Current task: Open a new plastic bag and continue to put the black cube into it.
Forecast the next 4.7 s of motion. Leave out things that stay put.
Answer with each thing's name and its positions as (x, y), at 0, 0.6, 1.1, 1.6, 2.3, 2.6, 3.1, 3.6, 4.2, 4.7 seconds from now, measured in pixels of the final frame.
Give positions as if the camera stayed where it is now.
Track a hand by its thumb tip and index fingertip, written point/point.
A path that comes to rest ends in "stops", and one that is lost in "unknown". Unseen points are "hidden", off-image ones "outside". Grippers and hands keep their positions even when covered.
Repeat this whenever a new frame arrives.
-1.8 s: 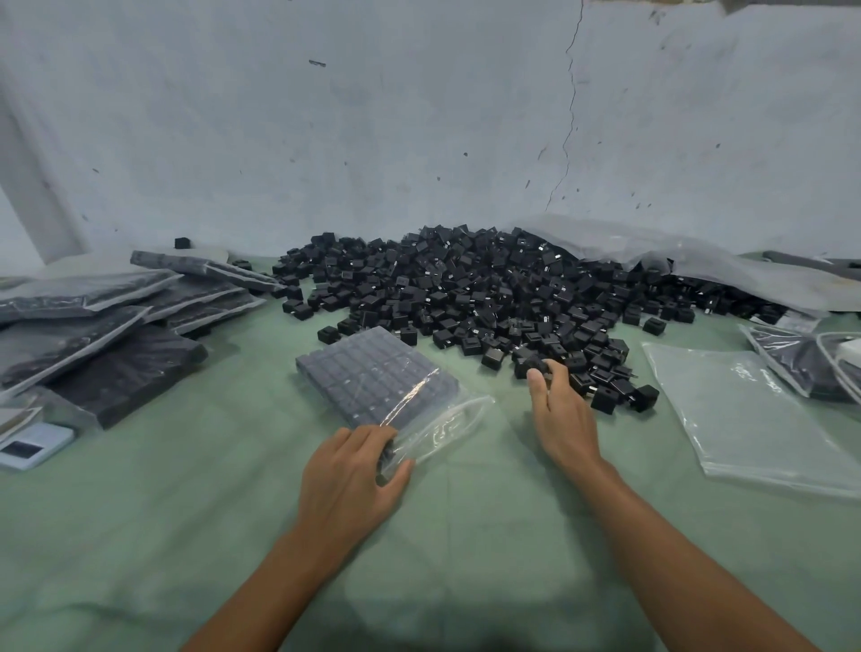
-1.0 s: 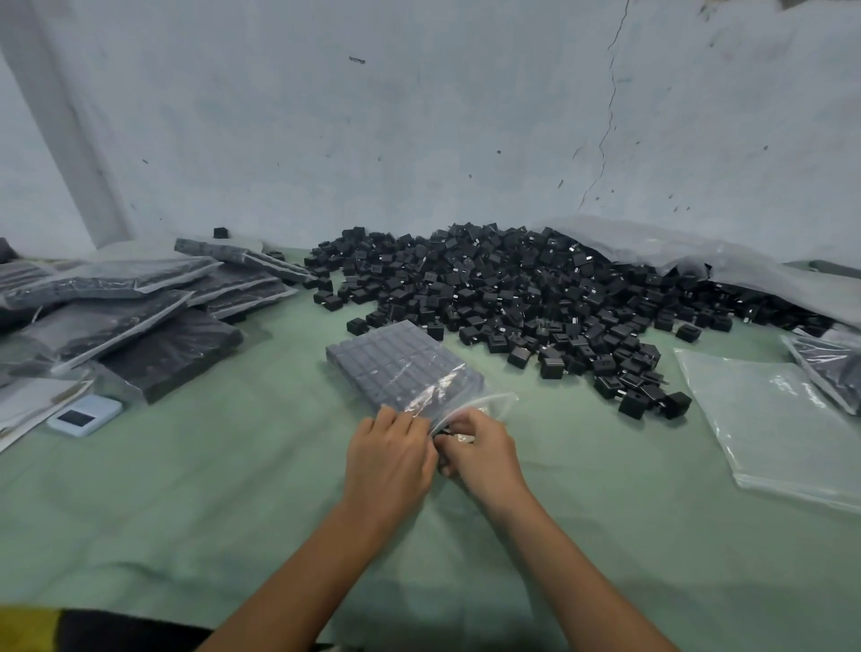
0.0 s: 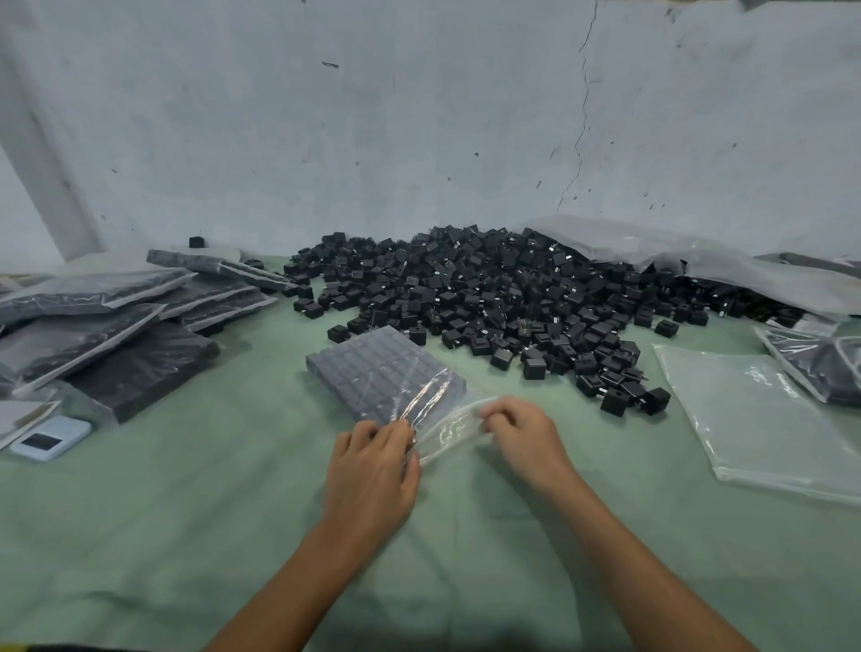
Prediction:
black cube: (613, 403) (551, 406) (489, 408) (468, 433) (440, 430) (428, 432) hidden hidden hidden hidden
black cube: (589, 384) (589, 384) (589, 384) (589, 384) (589, 384) (589, 384) (589, 384) (589, 384) (589, 384) (555, 392)
left hand: (413, 454)/(406, 451) (411, 456)/(407, 451) (413, 451)/(405, 453) (405, 422)/(402, 426) (402, 423)/(401, 423) (404, 423)/(402, 425) (411, 444)/(410, 442) (413, 443)/(422, 425) stops
right hand: (493, 419)/(477, 420) (600, 399)/(601, 383) (482, 390)/(482, 393) (464, 401)/(460, 424) (431, 434)/(437, 421) (422, 426)/(424, 421) (431, 435)/(434, 446) (438, 451)/(429, 447) (624, 393)/(638, 374) (550, 380)/(566, 375)

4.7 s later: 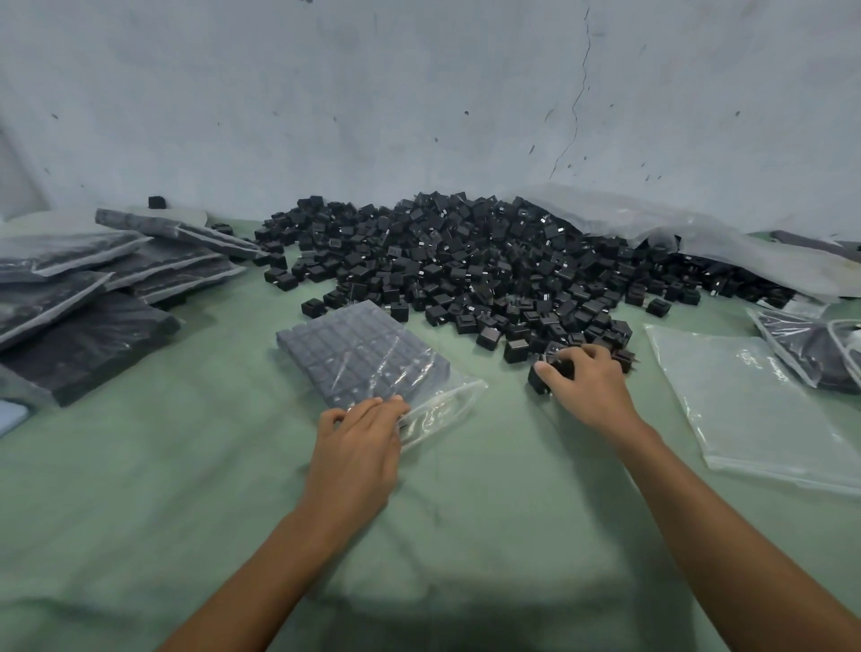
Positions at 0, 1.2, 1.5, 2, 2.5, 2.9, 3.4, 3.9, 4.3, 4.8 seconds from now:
black cube: (545, 376) (468, 394) (432, 413) (421, 413) hidden hidden hidden hidden hidden hidden
black cube: hidden (578, 393) (578, 393) (578, 393) (578, 393) (578, 393) (580, 389) (511, 413) (446, 409) (436, 410)
left hand: (389, 430)/(405, 414) (402, 399)/(405, 398) (397, 392)/(400, 390) (398, 396)/(403, 397) (412, 405)/(417, 400) (409, 413)/(420, 404) (421, 402)/(422, 398) (408, 389)/(412, 393) (414, 395)/(421, 374) (411, 403)/(419, 397)
right hand: (539, 363)/(556, 357) (455, 402)/(450, 396) (422, 421)/(429, 408) (424, 419)/(418, 398) (434, 419)/(433, 405) (438, 425)/(430, 421) (566, 394)/(569, 367) (492, 419)/(502, 395) (434, 421)/(430, 404) (442, 408)/(430, 406)

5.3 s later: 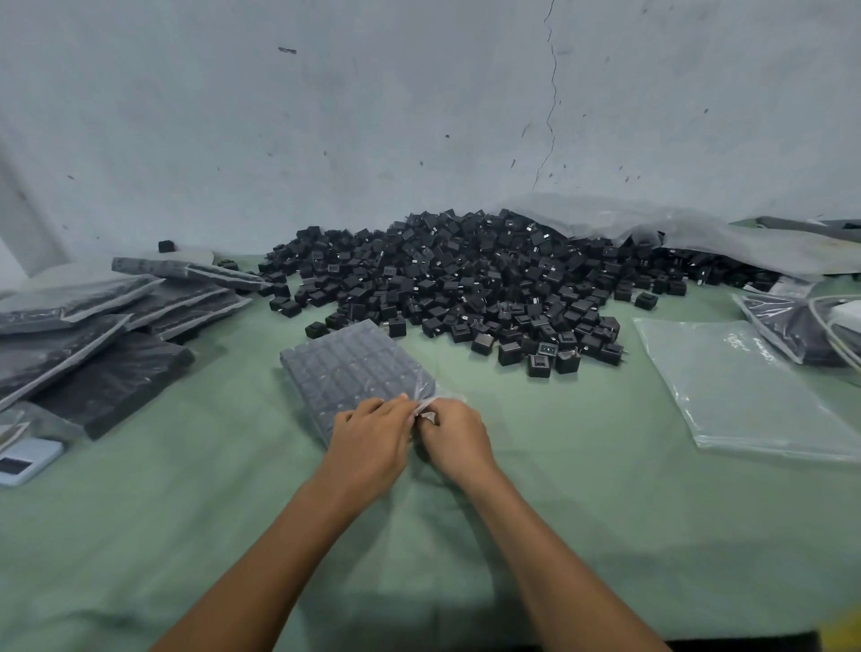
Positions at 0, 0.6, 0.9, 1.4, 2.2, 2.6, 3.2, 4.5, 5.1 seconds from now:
black cube: (538, 366) (538, 366) (534, 366) (510, 388) (430, 413) (421, 408) (423, 410) hidden hidden
right hand: (425, 418)/(414, 414) (485, 394)/(478, 397) (545, 374)/(542, 354) (510, 395)/(517, 383) (442, 420)/(427, 401) (432, 424)/(425, 403) (430, 429)/(424, 401) (479, 388)/(469, 392) (510, 370)/(512, 350)

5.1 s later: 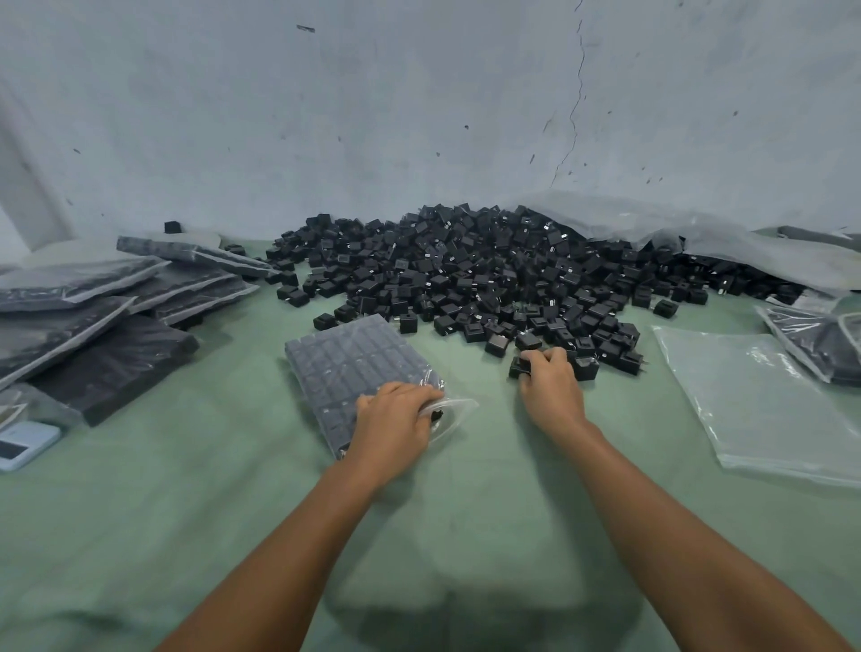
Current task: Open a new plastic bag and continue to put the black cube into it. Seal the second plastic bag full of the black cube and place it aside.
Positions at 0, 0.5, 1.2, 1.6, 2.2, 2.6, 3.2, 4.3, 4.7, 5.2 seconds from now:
black cube: (519, 366) (491, 413) (460, 420) (454, 409) (458, 413) (457, 410) hidden hidden hidden hidden
black cube: (585, 368) (585, 368) (585, 368) (585, 368) (585, 368) (585, 368) (585, 368) (572, 360) (565, 383) (428, 451)
left hand: (427, 403)/(443, 390) (431, 392)/(438, 400) (430, 388)/(433, 401) (434, 391)/(441, 394) (449, 396)/(440, 394) (442, 393)/(438, 393) (449, 400)/(448, 391) (412, 485)/(411, 441) (407, 466)/(404, 438) (395, 438)/(391, 440)
right hand: (525, 374)/(528, 353) (487, 429)/(485, 396) (458, 431)/(460, 421) (455, 417)/(455, 407) (452, 421)/(457, 396) (458, 410)/(463, 400) (458, 402)/(465, 405) (558, 371)/(574, 338) (551, 409)/(567, 388) (427, 471)/(419, 443)

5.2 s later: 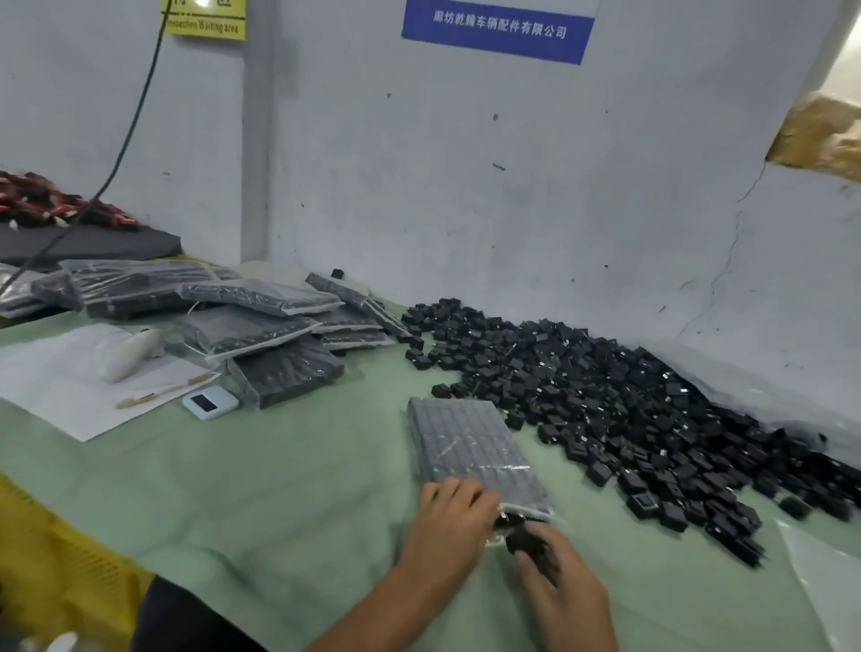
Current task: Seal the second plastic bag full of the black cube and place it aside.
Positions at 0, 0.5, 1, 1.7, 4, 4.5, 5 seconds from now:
clear zip bag of black cubes: (474, 461) (471, 458) (473, 459) (471, 457) (488, 463) (479, 473) (464, 490)
left hand: (497, 520)/(491, 520) (495, 509)/(495, 508) (499, 502)/(499, 508) (494, 497)/(504, 488) (507, 507)/(506, 507) (471, 471)/(455, 490) (459, 399)/(448, 406)
right hand: (517, 566)/(519, 534) (498, 513)/(509, 522) (491, 531)/(492, 504) (473, 508)/(466, 456) unknown

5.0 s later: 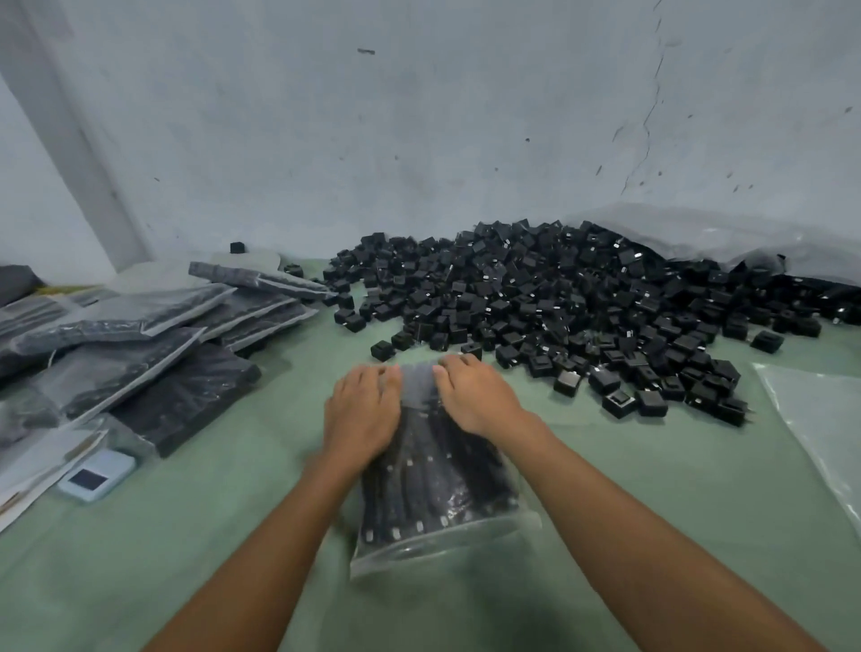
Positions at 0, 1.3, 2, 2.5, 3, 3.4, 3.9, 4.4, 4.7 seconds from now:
clear zip bag of black cubes: (428, 460) (429, 442) (444, 387) (456, 424) (464, 383) (459, 382) stops
left hand: (391, 366)/(387, 373) (377, 510)/(367, 473) (332, 271)/(350, 266) (367, 313)/(374, 307) (365, 293)/(370, 291) (361, 281)/(369, 286) (360, 286)/(367, 285) (363, 282)/(372, 281) (368, 280)/(375, 286)
right hand: (441, 363)/(445, 369) (511, 492)/(502, 453) (520, 277)/(512, 262) (534, 294)/(517, 294) (533, 280)/(513, 277) (365, 272)/(362, 250) (369, 288)/(383, 285) (373, 286)/(391, 285) (378, 284)/(396, 281)

